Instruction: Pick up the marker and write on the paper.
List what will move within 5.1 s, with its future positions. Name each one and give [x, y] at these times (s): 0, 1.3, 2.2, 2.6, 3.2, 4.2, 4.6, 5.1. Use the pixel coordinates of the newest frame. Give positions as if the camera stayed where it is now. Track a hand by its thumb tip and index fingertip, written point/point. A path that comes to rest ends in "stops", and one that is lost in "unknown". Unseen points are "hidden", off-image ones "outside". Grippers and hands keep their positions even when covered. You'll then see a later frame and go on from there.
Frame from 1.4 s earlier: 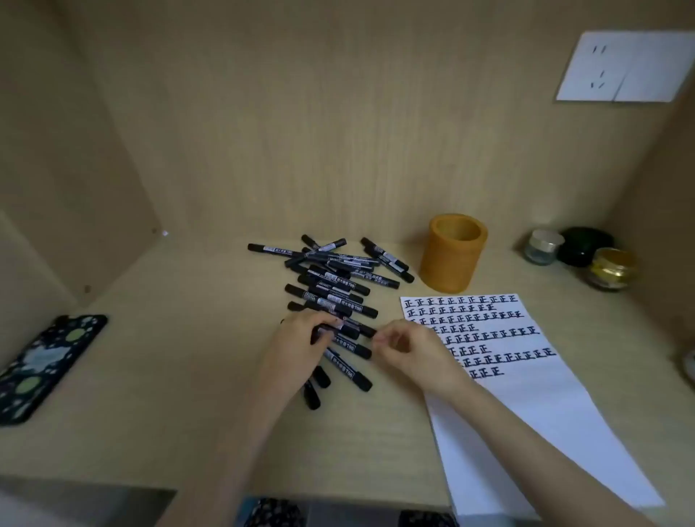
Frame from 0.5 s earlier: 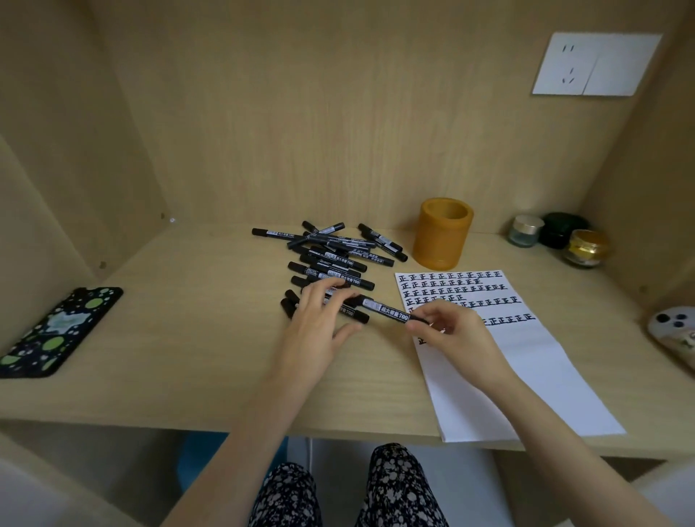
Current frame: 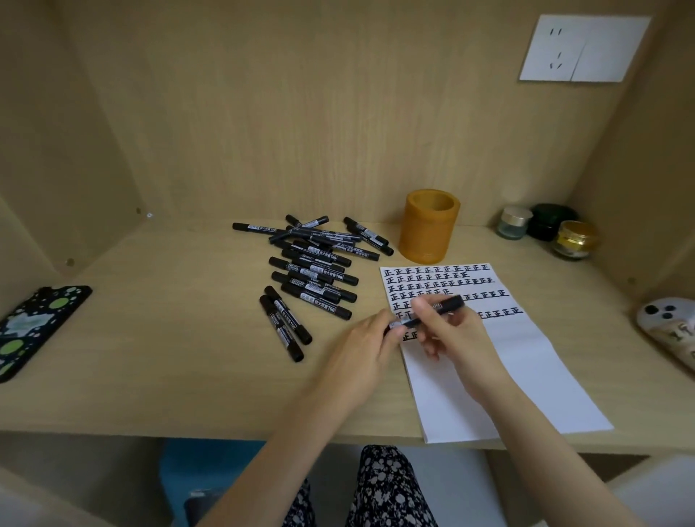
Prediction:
black marker: [424, 314] [457, 325] [454, 325] [453, 326] [455, 326] [458, 327] [467, 324] [458, 320]
left hand: [404, 323]/[405, 323] [419, 376]/[416, 358] [418, 375]/[414, 359] [418, 373]/[415, 358] [419, 374]/[415, 359] [419, 374]/[417, 358] [419, 372]/[416, 354] [404, 357]/[393, 335]
right hand: [412, 301]/[410, 314] [428, 317]/[436, 339] [428, 316]/[439, 338] [427, 322]/[436, 339] [429, 319]/[438, 339] [432, 325]/[444, 343] [437, 314]/[444, 328] [441, 297]/[460, 326]

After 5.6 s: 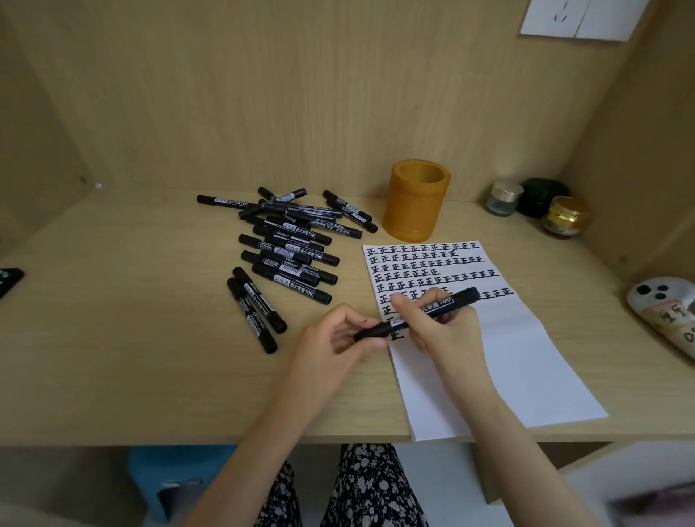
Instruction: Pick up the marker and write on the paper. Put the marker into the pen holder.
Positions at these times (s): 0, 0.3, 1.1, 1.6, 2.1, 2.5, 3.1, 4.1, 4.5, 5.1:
black marker: [418, 314] [414, 311] [402, 296] [446, 137] [415, 168] [429, 168] stops
black marker: [291, 284] [291, 284] [291, 284] [291, 284] [289, 277] [292, 280] [379, 257] [396, 286] [398, 289] [458, 302]
left hand: [386, 345]/[378, 332] [385, 342]/[382, 332] [393, 301]/[390, 284] [350, 288]/[360, 275] [339, 294]/[348, 277] [336, 295]/[346, 278] [378, 267]/[376, 237] [388, 297]/[393, 309] [395, 301]/[401, 304] [409, 369]/[406, 351]
right hand: [394, 297]/[412, 317] [390, 296]/[412, 317] [396, 301]/[390, 281] [444, 132]/[451, 122] [415, 166]/[418, 162] [426, 202]/[411, 195] [360, 272]/[355, 268] [396, 281]/[387, 293] [400, 278]/[392, 291] [426, 288]/[426, 311]

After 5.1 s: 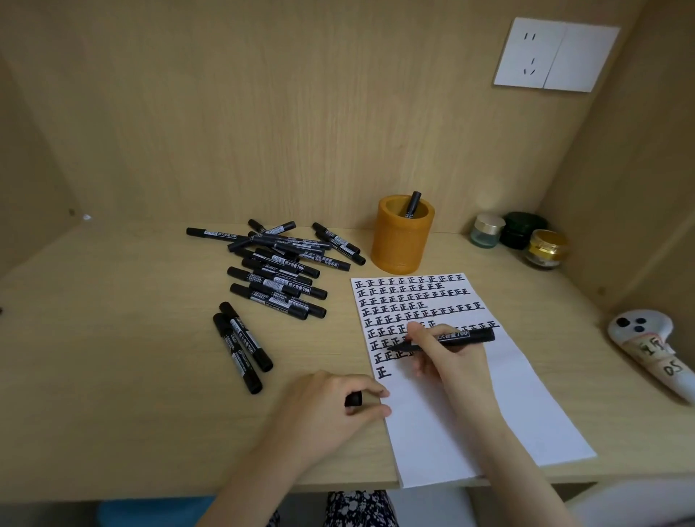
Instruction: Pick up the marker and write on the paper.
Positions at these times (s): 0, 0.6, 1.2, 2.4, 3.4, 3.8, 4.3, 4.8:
black marker: [443, 341] [440, 346] [442, 347] [441, 350] [455, 347] [453, 344] [409, 352] [394, 345]
left hand: [397, 409]/[393, 389] [397, 410]/[392, 391] [395, 410]/[391, 390] [396, 408]/[393, 390] [391, 402]/[391, 382] [380, 378]/[368, 354] [379, 380]/[367, 364] [368, 372]/[360, 364]
right hand: [412, 324]/[413, 347] [406, 334]/[414, 355] [410, 335]/[414, 355] [410, 341]/[415, 360] [423, 325]/[429, 348] [430, 318]/[442, 347] [392, 328]/[407, 351] [372, 346]/[374, 344]

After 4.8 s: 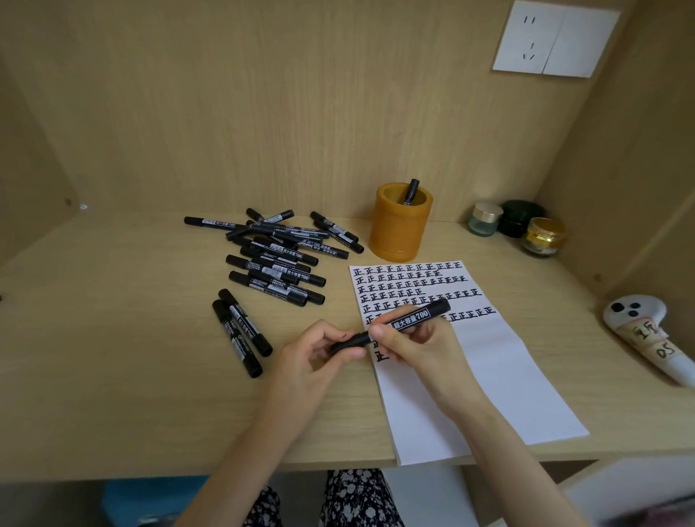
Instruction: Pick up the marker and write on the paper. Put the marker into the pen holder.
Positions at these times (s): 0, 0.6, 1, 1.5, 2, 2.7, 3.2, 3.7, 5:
black marker: [391, 326] [385, 293] [425, 187] [405, 181] [413, 186] [413, 192] stops
black marker: [237, 338] [237, 338] [237, 338] [237, 338] [237, 338] [242, 349] [266, 324] [302, 322] [456, 321]
black marker: [245, 322] [245, 322] [245, 322] [245, 322] [245, 322] [245, 323] [271, 314] [286, 305] [286, 305]
left hand: [366, 355]/[358, 347] [373, 305]/[368, 297] [369, 297]/[366, 290] [361, 303]/[362, 296] [356, 301]/[359, 294] [242, 315]/[250, 298] [257, 334]/[264, 313] [274, 331]/[278, 307] [393, 381]/[392, 367]
right hand: [370, 330]/[371, 327] [390, 297]/[396, 268] [415, 186]/[419, 182] [395, 191]/[405, 188] [408, 195]/[400, 193] [300, 315]/[301, 313] [273, 334]/[285, 313] [323, 329]/[326, 320] [429, 303]/[451, 329]

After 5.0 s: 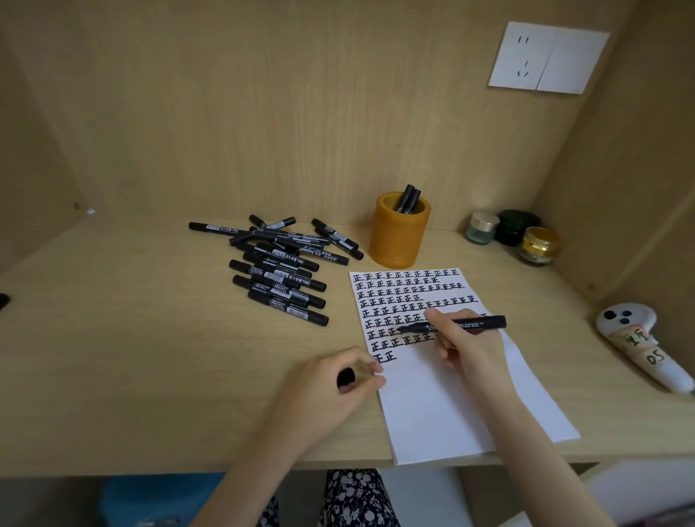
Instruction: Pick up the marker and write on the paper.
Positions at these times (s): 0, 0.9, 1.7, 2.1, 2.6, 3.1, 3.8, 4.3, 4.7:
black marker: [452, 325] [446, 336] [449, 337] [450, 336] [448, 339] [452, 338] [462, 329] [433, 333] [401, 343]
left hand: [391, 382]/[390, 369] [398, 395]/[395, 380] [396, 395]/[396, 382] [396, 394]/[396, 382] [397, 395]/[397, 383] [398, 395]/[399, 382] [369, 358]/[380, 339] [380, 369]/[366, 349] [375, 369]/[369, 351]
right hand: [426, 308]/[447, 333] [421, 323]/[433, 341] [426, 328]/[430, 343] [427, 325]/[430, 341] [423, 328]/[430, 343] [429, 329]/[434, 342] [440, 305]/[442, 327] [417, 311]/[436, 337] [387, 329]/[393, 341]

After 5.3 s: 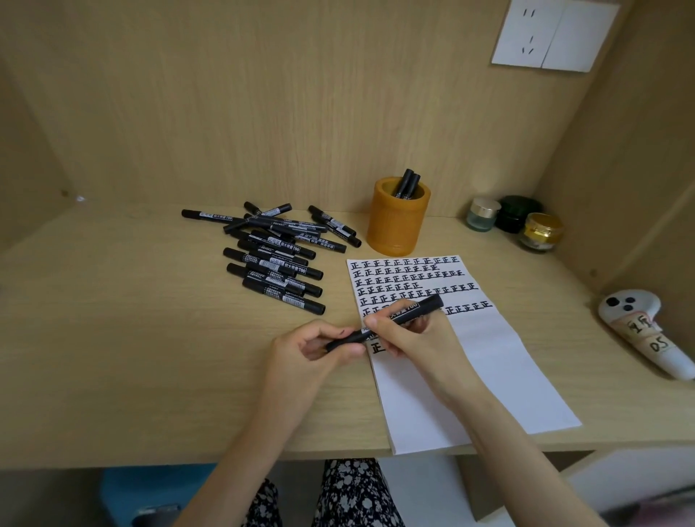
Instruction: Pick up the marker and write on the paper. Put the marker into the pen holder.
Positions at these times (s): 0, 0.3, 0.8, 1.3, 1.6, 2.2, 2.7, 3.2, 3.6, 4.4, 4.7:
black marker: [386, 323] [377, 318] [393, 241] [413, 164] [401, 174] [396, 179] [387, 177] stops
black marker: [283, 297] [283, 297] [283, 297] [283, 297] [283, 297] [282, 294] [285, 294] [294, 298] [344, 291] [367, 304] [367, 308]
left hand: [365, 352]/[357, 333] [358, 341]/[353, 323] [366, 299]/[357, 274] [320, 309]/[333, 287] [317, 306]/[331, 286] [315, 308]/[327, 285] [300, 307]/[317, 281] [300, 305]/[309, 277] [328, 295]/[328, 286] [357, 309]/[356, 319] [359, 316]/[361, 328]
right hand: [366, 319]/[372, 325] [388, 301]/[411, 270] [385, 253]/[390, 243] [416, 159]/[426, 153] [395, 182]/[403, 177] [397, 185]/[400, 190] [356, 238]/[351, 240] [318, 297]/[324, 290] [362, 279]/[358, 277] [353, 292]/[358, 304] [357, 298]/[361, 308]

